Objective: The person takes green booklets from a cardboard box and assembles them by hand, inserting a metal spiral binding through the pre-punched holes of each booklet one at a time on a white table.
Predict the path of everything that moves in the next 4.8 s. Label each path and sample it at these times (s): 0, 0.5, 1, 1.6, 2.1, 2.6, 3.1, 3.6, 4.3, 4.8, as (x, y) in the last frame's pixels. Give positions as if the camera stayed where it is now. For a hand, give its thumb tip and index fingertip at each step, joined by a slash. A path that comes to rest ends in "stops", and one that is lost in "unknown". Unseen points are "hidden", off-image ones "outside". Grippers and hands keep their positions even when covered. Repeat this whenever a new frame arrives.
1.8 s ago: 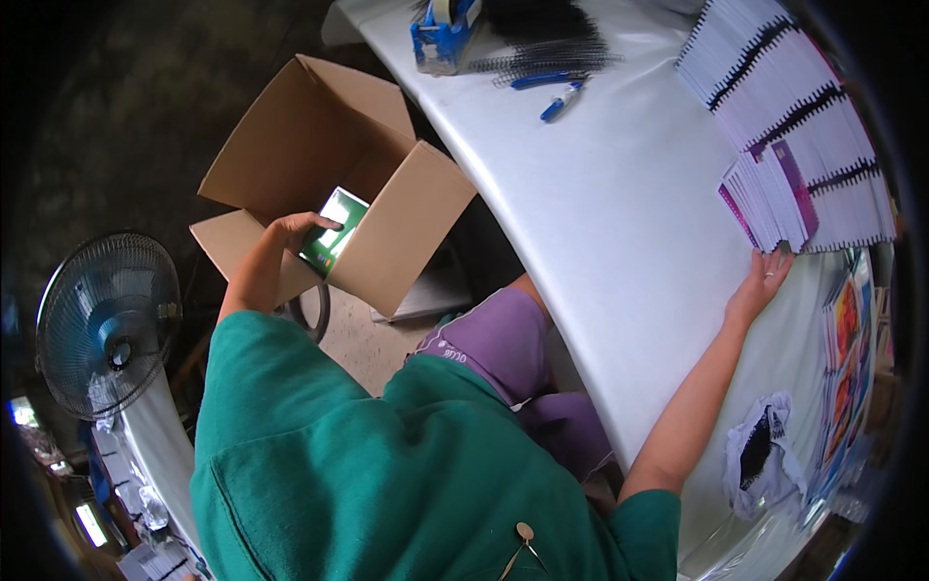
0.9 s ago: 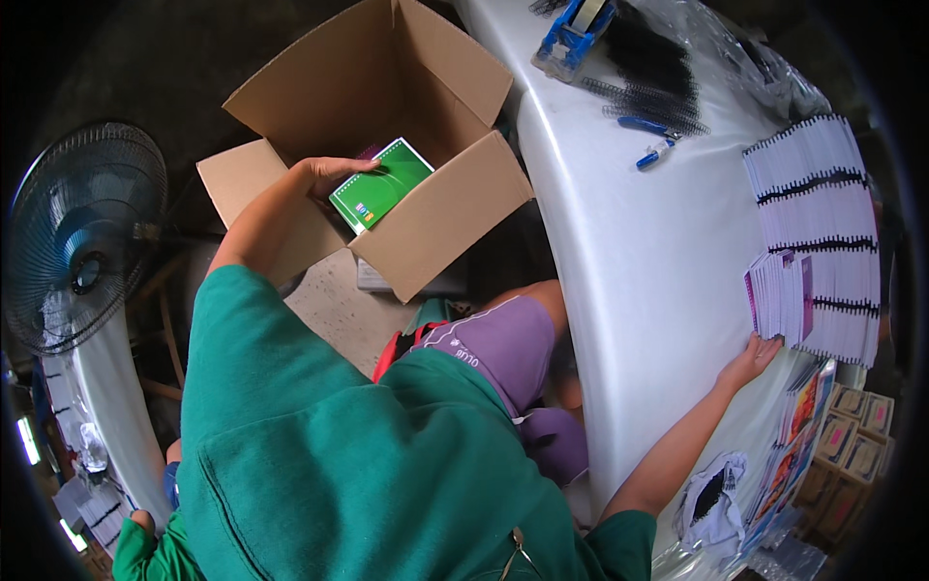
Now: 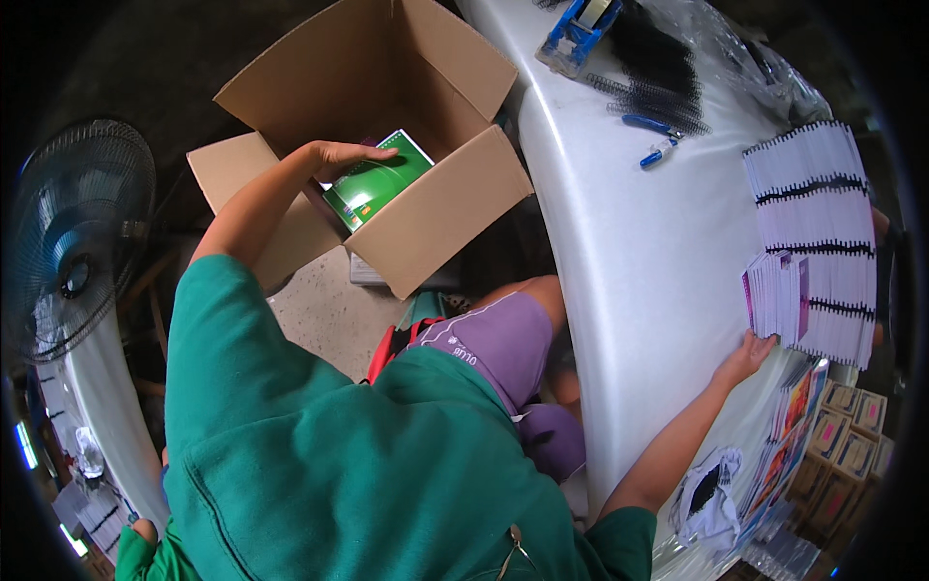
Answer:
stack of green booklets: (377, 182) (378, 180) (383, 178) (380, 173) (386, 158) (394, 162) (398, 166) (402, 172) stops
left hand: (397, 154)/(397, 183) (390, 152)/(396, 181) (405, 160)/(398, 184) (373, 172)/(364, 189) (374, 154)/(372, 171) (384, 160)/(386, 169) (384, 167)/(392, 174) (389, 175)/(390, 185) (357, 168)/(375, 183) (350, 175)/(346, 213)
right hand: (752, 331)/(773, 334) (752, 330)/(771, 333) (752, 337)/(771, 338) (752, 333)/(770, 333) (753, 331)/(768, 330) (790, 345)/(816, 361) (429, 108)/(457, 106) (399, 135)/(403, 152) (413, 131)/(412, 132) (415, 132)/(413, 142)

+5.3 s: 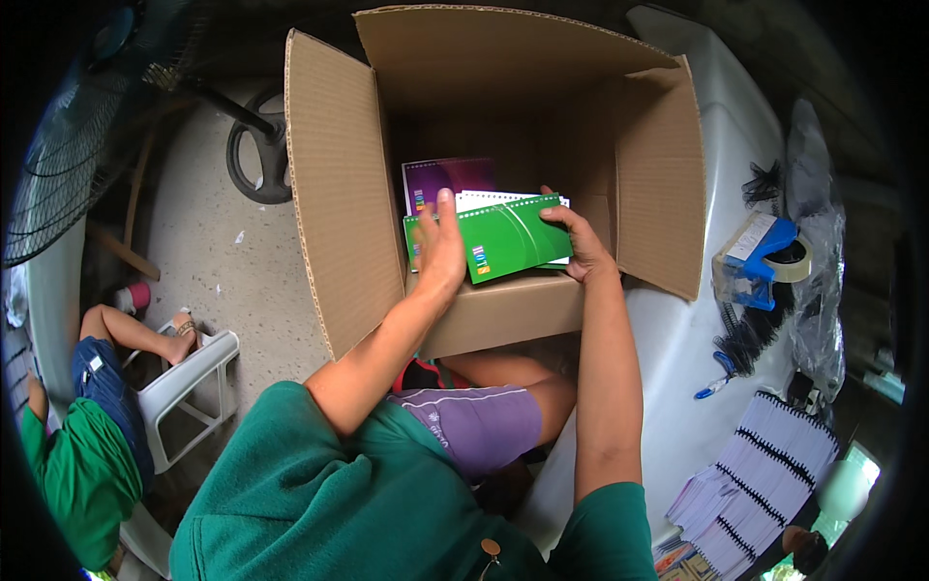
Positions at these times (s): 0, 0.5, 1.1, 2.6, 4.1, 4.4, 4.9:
stack of green booklets: (502, 238) (501, 225) (612, 276) (691, 495) stops
green booklet: hidden hidden hidden hidden (705, 495) (651, 543) (639, 509)
left hand: (443, 192)/(424, 207) (465, 177)/(486, 193) (592, 266)/(587, 206) (703, 485)/(712, 452) (696, 494)/(703, 505) (640, 526)/(647, 543) (648, 491)/(662, 487)
right hand: (545, 209)/(538, 192) (531, 204)/(521, 201) (681, 285)/(664, 206) (659, 498)/(672, 523) (664, 482)/(682, 504) (650, 560)/(656, 543) (632, 524)/(640, 522)

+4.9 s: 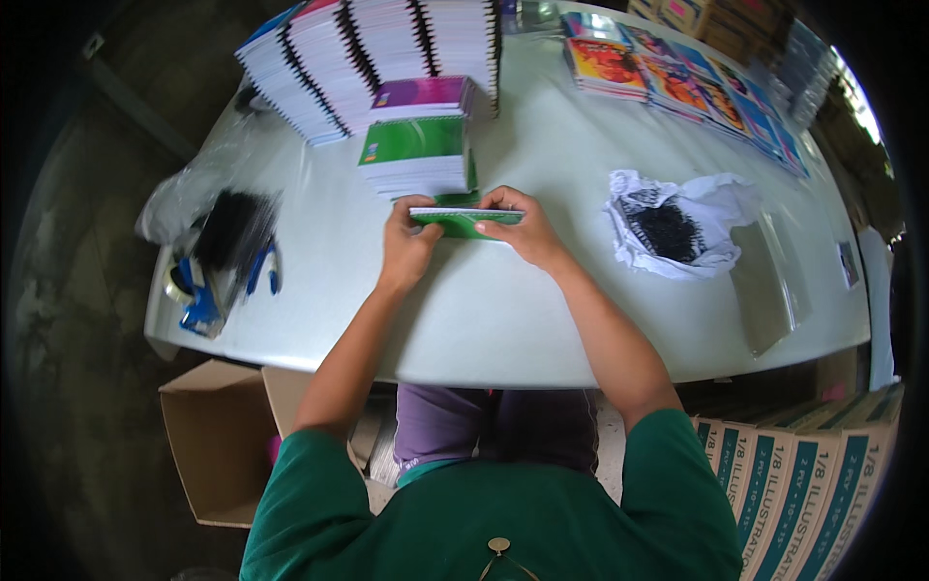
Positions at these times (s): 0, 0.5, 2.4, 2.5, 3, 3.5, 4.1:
green booklet: (464, 222) (478, 213) (482, 308) (481, 312) (472, 339) (459, 364) (451, 366)
metal spiral coil: hidden hidden (419, 290) (400, 297) (420, 316) (399, 334) (382, 334)
left hand: (436, 227)/(430, 206) (419, 214)/(414, 183) (415, 294)/(413, 303) (419, 305)/(416, 290) (425, 329)/(427, 279) (457, 418)/(424, 350) (470, 423)/(451, 366)
right hand: (479, 227)/(481, 210) (487, 218)/(474, 198) (495, 319)/(485, 300) (495, 322)/(485, 303) (485, 346)/(469, 325) (475, 364)/(452, 347) (458, 367)/(443, 339)

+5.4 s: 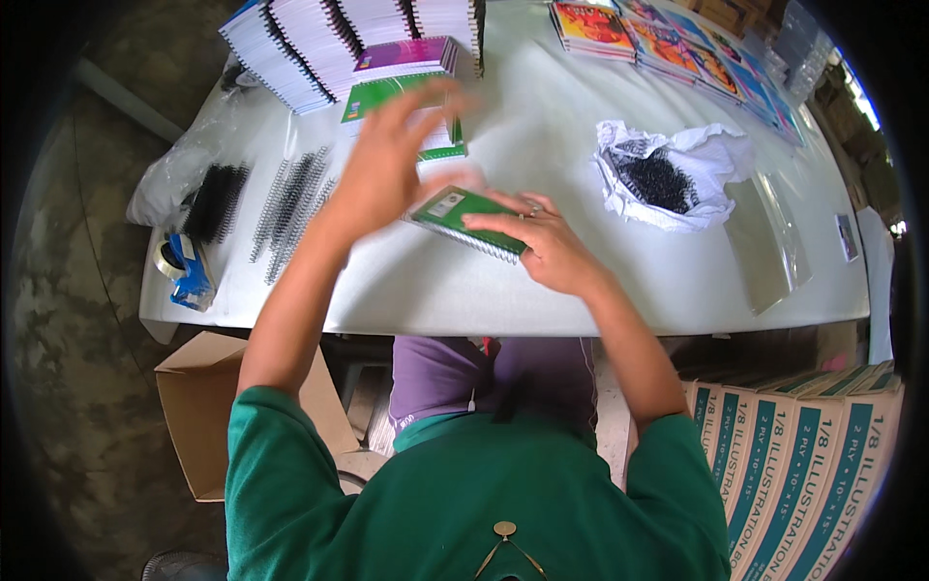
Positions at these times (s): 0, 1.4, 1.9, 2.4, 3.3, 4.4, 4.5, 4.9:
green booklet: (473, 221) (493, 221) stops
green booklet: hidden (476, 261) (475, 274) (463, 287) (449, 325) (451, 312) (454, 306) (461, 302)
metal spiral coil: hidden (410, 255) (402, 253) (399, 265) (370, 295) (407, 292) (413, 289) (420, 285)
left hand: (466, 172)/(469, 101) (401, 255)/(396, 270) (406, 268)/(414, 233) (395, 290)/(404, 247) (445, 368)/(407, 306) (462, 325)/(472, 298) (466, 319)/(472, 291) (461, 312)/(475, 293)
right hand: (511, 251)/(478, 212) (492, 271)/(481, 249) (487, 283)/(474, 261) (480, 295)/(468, 271) (459, 330)/(436, 305) (442, 315)/(453, 248) (441, 316)/(454, 245) (452, 304)/(462, 238)

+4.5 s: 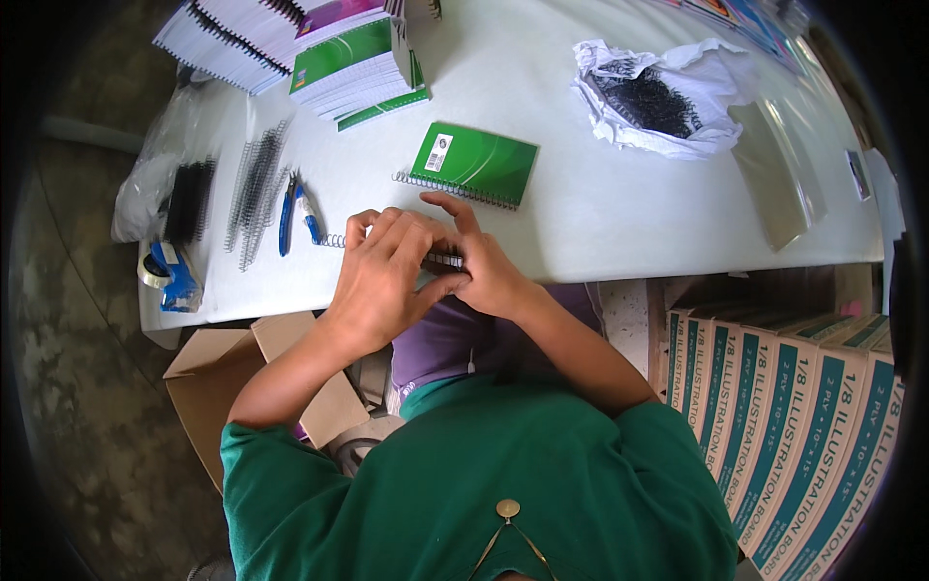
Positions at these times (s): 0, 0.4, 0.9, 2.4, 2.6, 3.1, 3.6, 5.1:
green booklet: (438, 260) (444, 256) (430, 218) (501, 133) stops
green booklet: hidden hidden hidden (363, 73) (489, 219) (457, 212) (466, 206) (432, 291)
metal spiral coil: (383, 250) (389, 244) (433, 185) (508, 104) stops
metal spiral coil: hidden hidden hidden hidden hidden (242, 158) (386, 206) (375, 271)
left hand: (450, 275)/(452, 242) (442, 268)/(454, 245) (431, 213)/(392, 161) (355, 100)/(362, 78) (429, 217)/(443, 195) (253, 166)/(243, 158) (375, 202)/(373, 228) (427, 315)/(382, 251)
right hand: (426, 273)/(430, 194) (436, 259)/(436, 185) (462, 225)/(482, 160) (540, 175)/(539, 146) (515, 188)/(491, 179) (479, 221)/(460, 198) (484, 214)/(469, 190) (450, 293)/(423, 273)

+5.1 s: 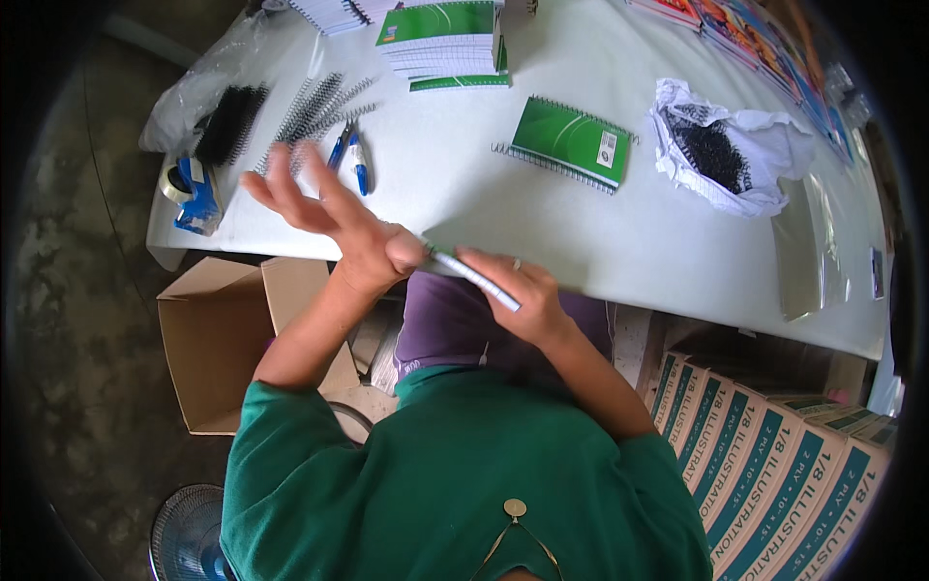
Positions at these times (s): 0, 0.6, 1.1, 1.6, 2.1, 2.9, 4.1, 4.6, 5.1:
green booklet: (469, 273) (466, 270) (485, 263) (497, 224) (479, 236) (459, 225) (516, 206) (557, 226) (554, 201)
metal spiral coil: (414, 240) (406, 232) (446, 232) (436, 194) (427, 205) (438, 211) (533, 129) (560, 168) (546, 152)
left hand: (452, 296)/(429, 222) (482, 288)/(425, 217) (495, 250)/(437, 159) (499, 170)/(476, 176) (494, 319)/(476, 219) (502, 82)/(489, 56) (535, 295)/(484, 162) (546, 179)/(552, 166) (541, 157)/(545, 150)
right hand: (485, 280)/(467, 253) (470, 275)/(462, 242) (478, 267)/(467, 237) (487, 232)/(484, 214) (482, 251)/(470, 209) (473, 235)/(463, 206) (467, 291)/(537, 168) (567, 179)/(572, 183) (562, 178)/(568, 168)

